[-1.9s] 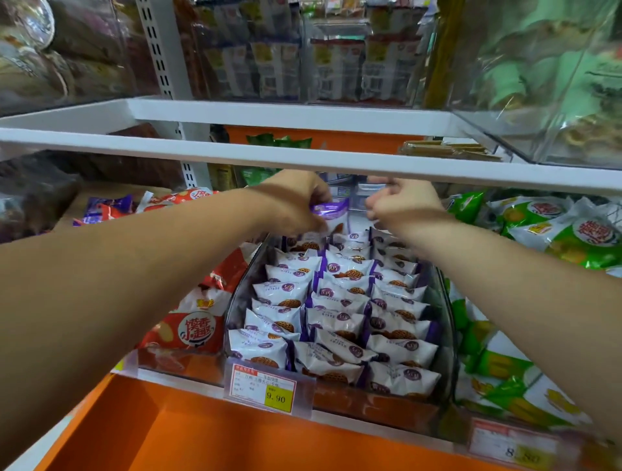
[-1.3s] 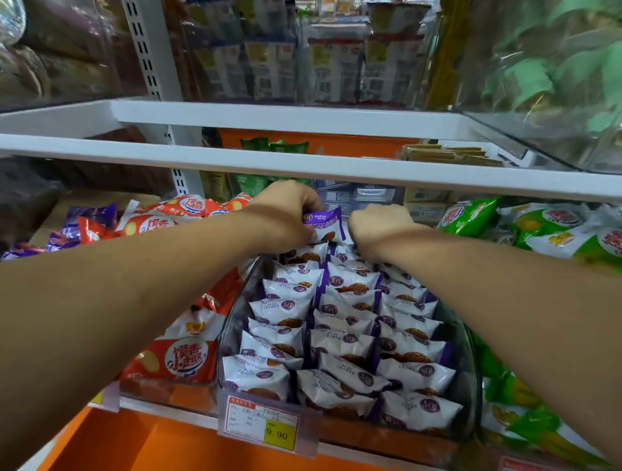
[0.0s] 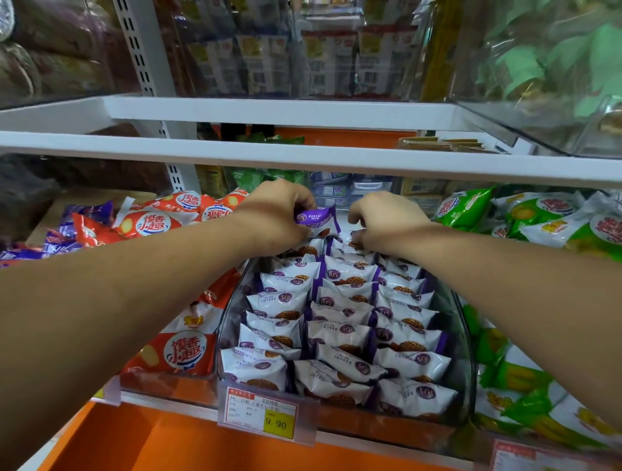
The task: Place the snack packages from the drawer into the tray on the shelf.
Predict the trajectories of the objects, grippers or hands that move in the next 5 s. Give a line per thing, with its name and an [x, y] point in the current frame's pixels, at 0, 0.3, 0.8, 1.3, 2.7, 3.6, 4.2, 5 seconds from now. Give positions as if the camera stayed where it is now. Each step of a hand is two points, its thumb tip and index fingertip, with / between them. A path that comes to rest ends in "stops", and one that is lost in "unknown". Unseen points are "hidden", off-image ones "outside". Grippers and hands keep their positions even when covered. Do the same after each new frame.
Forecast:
purple and white snack package: [319, 221] [324, 222] [328, 228] [316, 245] [300, 303] [339, 326] [340, 327] [343, 311]
left hand: [311, 229]/[316, 210] [321, 231]/[320, 212] [320, 239]/[325, 225] [310, 252]/[314, 226] [299, 322]/[296, 300] [326, 335]/[337, 309] [333, 336]/[342, 310] [344, 324]/[344, 301]
right hand: [357, 230]/[352, 222] [361, 251]/[350, 248] [359, 242]/[357, 246] [341, 281]/[354, 267] [328, 354]/[348, 345] [399, 359]/[419, 339] [403, 375]/[387, 320] [398, 300]/[399, 299]

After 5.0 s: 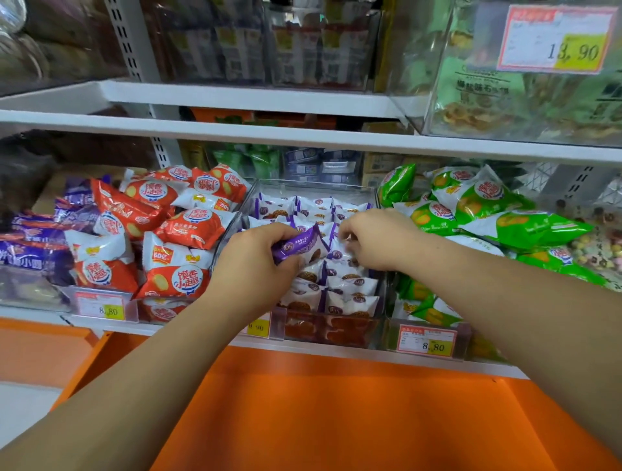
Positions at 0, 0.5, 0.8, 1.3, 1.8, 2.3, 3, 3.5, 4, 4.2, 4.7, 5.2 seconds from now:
purple and white snack package: [302, 247] [320, 237] [327, 236] [334, 239] [332, 225] [336, 248] [346, 265] [351, 278] [351, 283] [351, 285] [349, 284] [341, 288]
left hand: [303, 256]/[303, 240] [312, 246]/[317, 230] [318, 246]/[314, 221] [340, 252]/[333, 218] [324, 239]/[330, 229] [327, 252]/[323, 239] [333, 268]/[337, 257] [346, 286]/[359, 274] [340, 276]/[334, 277] [340, 278]/[334, 277] [339, 278]/[333, 277] [309, 275]/[327, 259]
right hand: [346, 246]/[347, 246] [350, 254]/[354, 246] [334, 255]/[333, 237] [344, 242]/[339, 229] [349, 235]/[344, 211] [347, 295]/[364, 295] [353, 305]/[350, 288] [361, 273]/[367, 263] [362, 276]/[351, 267] [365, 275]/[354, 270] [360, 281]/[353, 276] [354, 300]/[343, 269]

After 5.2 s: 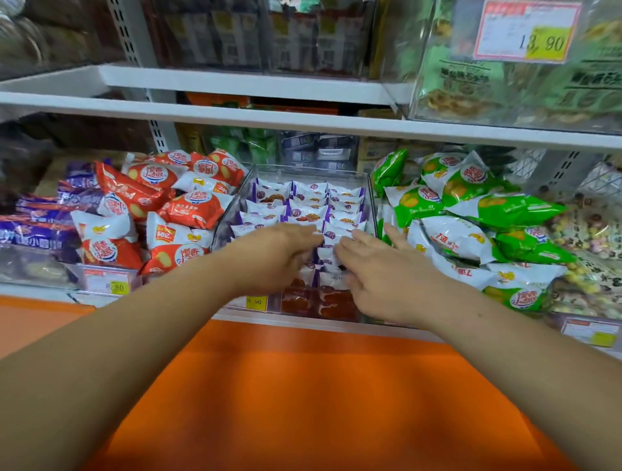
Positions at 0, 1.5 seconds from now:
left hand: [305, 253]/[321, 239] [296, 318]/[307, 261]
right hand: [346, 274]/[336, 248] [330, 313]/[306, 260]

